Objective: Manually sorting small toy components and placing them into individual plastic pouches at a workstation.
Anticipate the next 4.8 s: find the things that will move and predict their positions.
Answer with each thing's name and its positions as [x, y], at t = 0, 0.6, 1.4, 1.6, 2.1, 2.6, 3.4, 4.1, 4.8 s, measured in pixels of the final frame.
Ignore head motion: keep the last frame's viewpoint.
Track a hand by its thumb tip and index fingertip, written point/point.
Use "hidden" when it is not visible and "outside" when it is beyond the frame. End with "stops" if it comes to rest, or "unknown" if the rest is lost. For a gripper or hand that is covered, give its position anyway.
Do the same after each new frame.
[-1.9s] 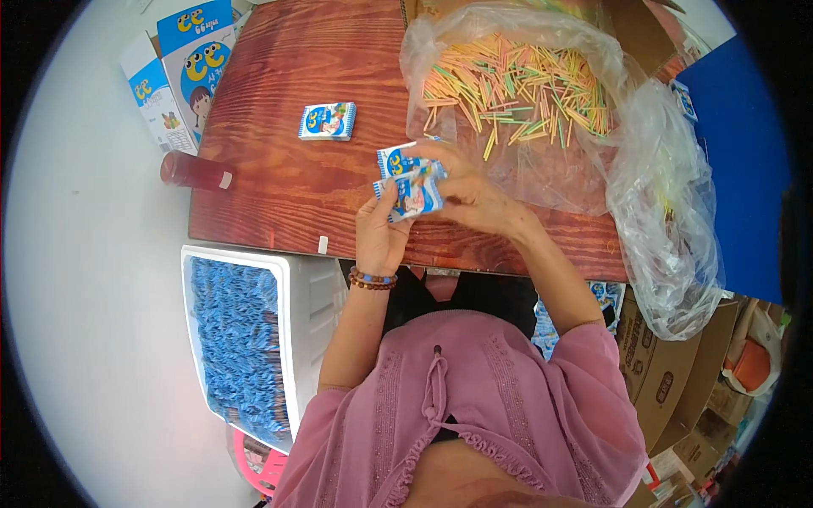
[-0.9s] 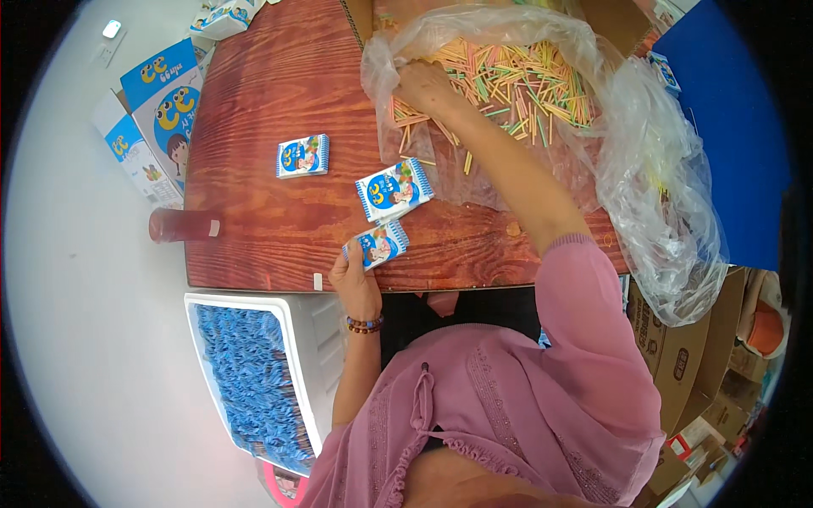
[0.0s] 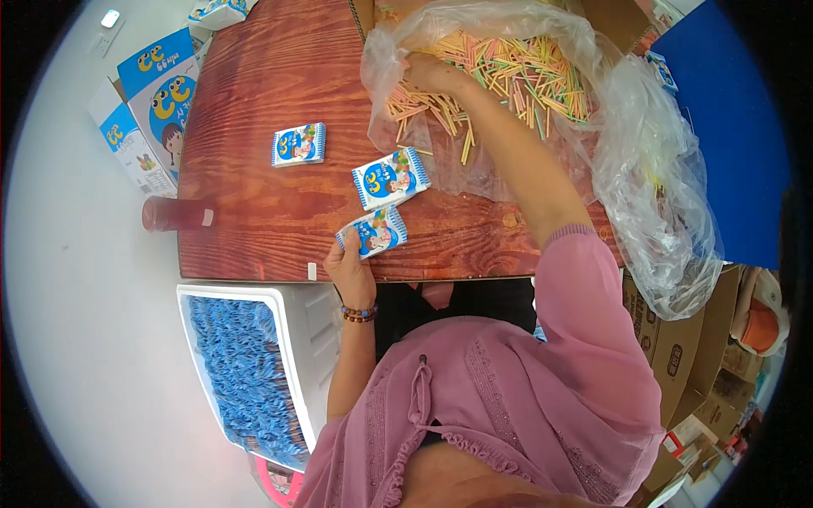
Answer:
bunch of colored sticks: hidden hidden [466, 67] [492, 103] hidden hidden hidden [499, 83] [489, 102]
right hand: [405, 74]/[405, 64] [390, 84]/[392, 79] [451, 78]/[444, 79] [481, 105]/[474, 101] [467, 124]/[478, 124] [469, 140]/[477, 133] [476, 106]/[475, 103] [490, 94]/[481, 85] [482, 108]/[478, 102]

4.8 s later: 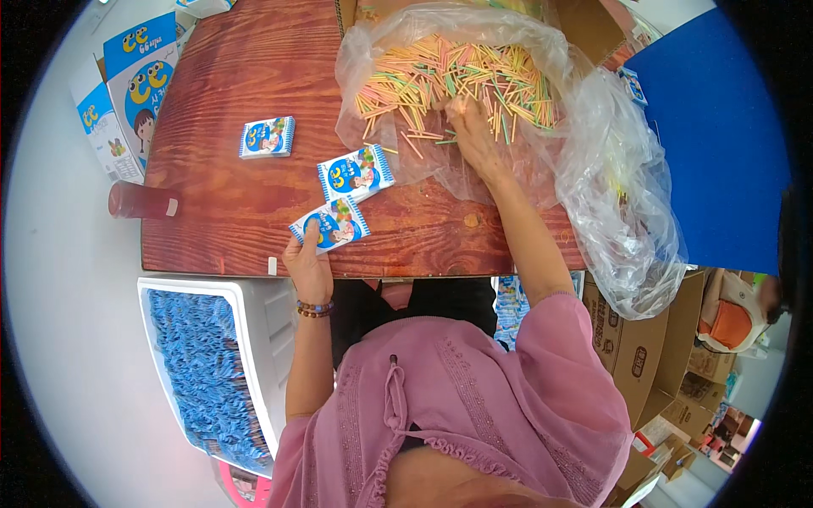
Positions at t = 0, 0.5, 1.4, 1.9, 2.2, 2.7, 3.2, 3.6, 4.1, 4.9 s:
blue and white pouch: [330, 226] [352, 181] [366, 173] [373, 170] [369, 171] [372, 169] [370, 171] [373, 176] [369, 174] [363, 146]
bunch of colored sticks: [459, 105] [400, 138] [446, 131] [439, 131] [431, 143] [429, 147] [427, 152] [423, 138] [423, 151] [384, 116]
left hand: [311, 225]/[316, 218] [332, 182]/[337, 176] [346, 172]/[358, 169] [353, 169]/[366, 166] [350, 171]/[361, 163] [346, 172]/[360, 164] [343, 173]/[359, 163] [352, 174]/[356, 164] [342, 173]/[350, 165] [342, 143]/[359, 130]
right hand: [451, 110]/[448, 105] [392, 150]/[388, 142] [432, 126]/[416, 121] [442, 120]/[428, 108] [433, 132]/[422, 120] [424, 139]/[419, 128] [421, 143]/[416, 131] [411, 134]/[403, 126] [417, 144]/[411, 135] [388, 111]/[365, 95]

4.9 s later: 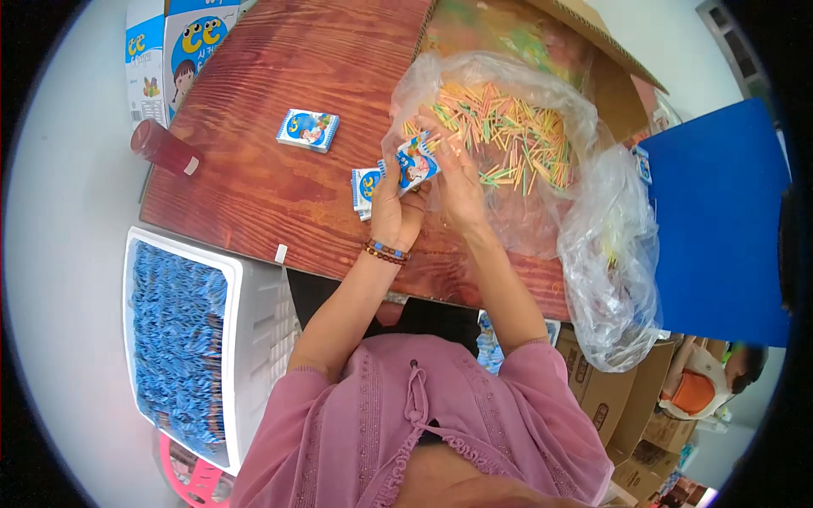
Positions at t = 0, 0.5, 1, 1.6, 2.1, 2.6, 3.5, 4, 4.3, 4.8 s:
blue and white pouch: [410, 165] [413, 148] [410, 144] [353, 165] [307, 156] stops
blue and white pouch: [367, 188] [367, 188] [367, 188] [367, 188] [367, 188] [380, 185] [400, 199] [427, 209] [427, 216] [422, 218]
left hand: [387, 157]/[404, 150] [389, 147]/[412, 136] [380, 148]/[406, 136] [344, 164]/[346, 151] [287, 157]/[270, 145] [373, 181]/[351, 174] [368, 194]/[372, 188] [374, 202]/[386, 199] [383, 209]/[390, 204] [382, 209]/[385, 201]
right hand: [446, 140]/[425, 120] [452, 118]/[431, 90] [437, 135]/[436, 122] [367, 164]/[366, 166] [322, 150]/[334, 160] [454, 168]/[459, 164] [420, 193]/[415, 194] [434, 207]/[430, 192] [426, 207]/[421, 201] [417, 218]/[408, 208]

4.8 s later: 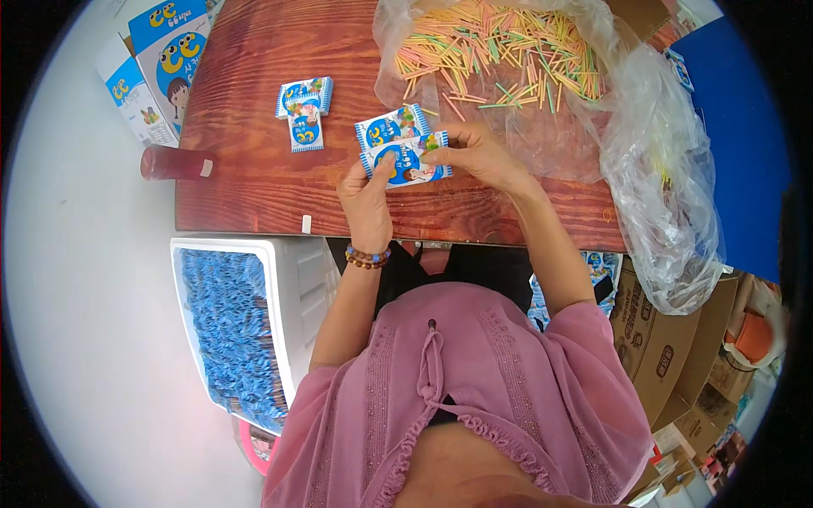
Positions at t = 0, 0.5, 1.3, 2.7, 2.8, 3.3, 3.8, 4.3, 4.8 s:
blue and white pouch: [409, 161] [410, 165] [416, 169] [370, 185] [369, 185] [374, 186] [369, 188] stops
left hand: [388, 158]/[391, 149] [383, 159]/[387, 152] [387, 159]/[400, 155] [338, 200]/[351, 200] [337, 201]/[351, 201] [340, 198]/[354, 199] [336, 197]/[347, 192] stops
right hand: [427, 160]/[417, 151] [426, 158]/[422, 159] [429, 187]/[410, 172] [411, 38]/[409, 34] [413, 37]/[411, 35] [420, 36]/[419, 35] [481, 63]/[479, 51] [469, 65]/[468, 59] [473, 66]/[473, 65]

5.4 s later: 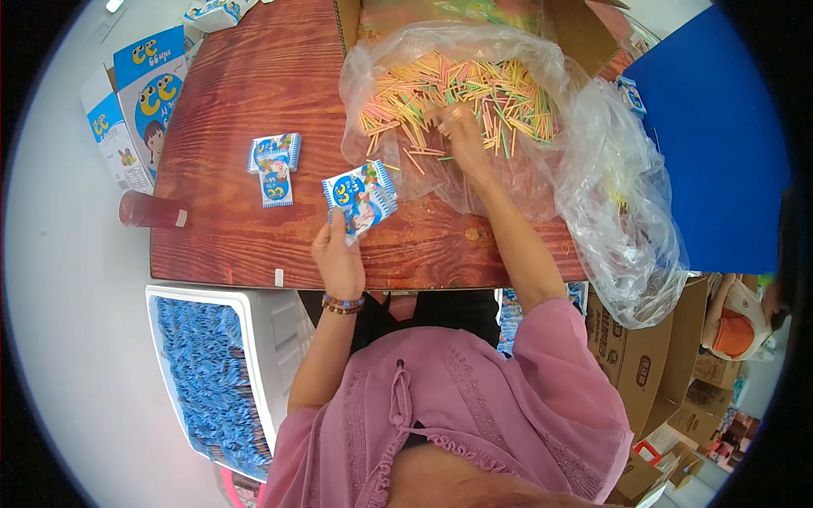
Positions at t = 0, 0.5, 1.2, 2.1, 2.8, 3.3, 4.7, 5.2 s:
blue and white pouch: [362, 213] [385, 181] [366, 185] [364, 193] [361, 193] [335, 183] [273, 186] [271, 188]
bunch of colored sticks: [455, 113] [439, 145] [395, 168] [390, 179] hidden hidden hidden hidden
left hand: [329, 215]/[344, 214] [357, 182]/[369, 179] [342, 187]/[358, 183] [338, 195]/[353, 188] [335, 194]/[351, 187] [311, 195]/[326, 177] [288, 194]/[262, 180] [341, 192]/[318, 181]
right hand: [446, 113]/[439, 113] [458, 127]/[437, 122] [434, 143]/[425, 130] [473, 121]/[468, 117] [384, 172]/[379, 162] [369, 166]/[354, 140] [299, 158]/[304, 159] [434, 249]/[428, 247]

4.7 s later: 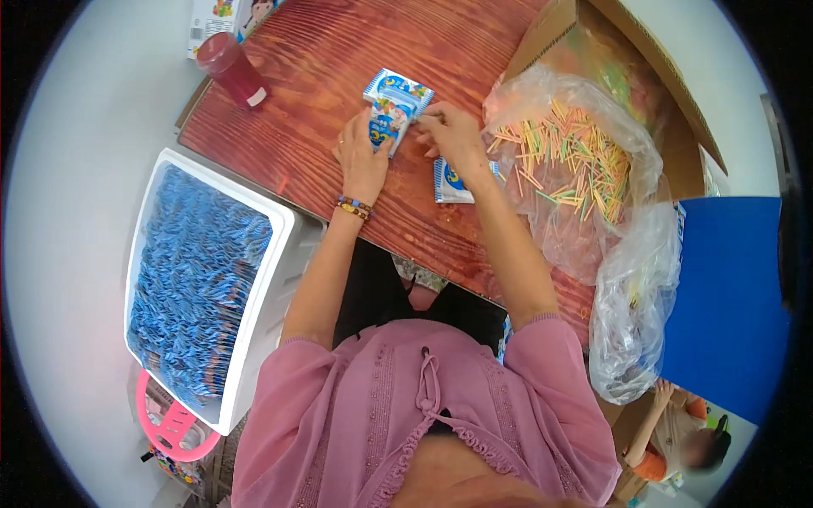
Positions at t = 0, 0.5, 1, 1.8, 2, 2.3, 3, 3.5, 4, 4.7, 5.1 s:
blue and white pouch: [460, 179] [440, 177] [432, 163] [434, 172] [430, 159] [436, 142] [460, 198] [449, 201] [443, 209] [444, 213] [430, 229]
stack of blue and white pouches: [460, 184] [460, 184] [460, 184] [480, 181] [470, 185] [469, 183] [477, 174] stops
left hand: [391, 140]/[373, 112] [439, 169]/[424, 146] [435, 160]/[432, 146] [443, 158]/[442, 152] [434, 152]/[429, 147] [434, 140]/[427, 139] [446, 181]/[457, 176] [457, 196]/[461, 187] [443, 197]/[449, 195] [445, 196]/[460, 200] [427, 215]/[441, 222]
right hand: [429, 116]/[428, 119] [499, 264]/[493, 259] [461, 229]/[468, 201] [489, 213]/[490, 197] [490, 209]/[488, 195] [479, 212]/[481, 197] [507, 194]/[500, 191] [492, 208]/[485, 196] [487, 211]/[484, 215] [481, 245]/[476, 232] [523, 146]/[521, 141]

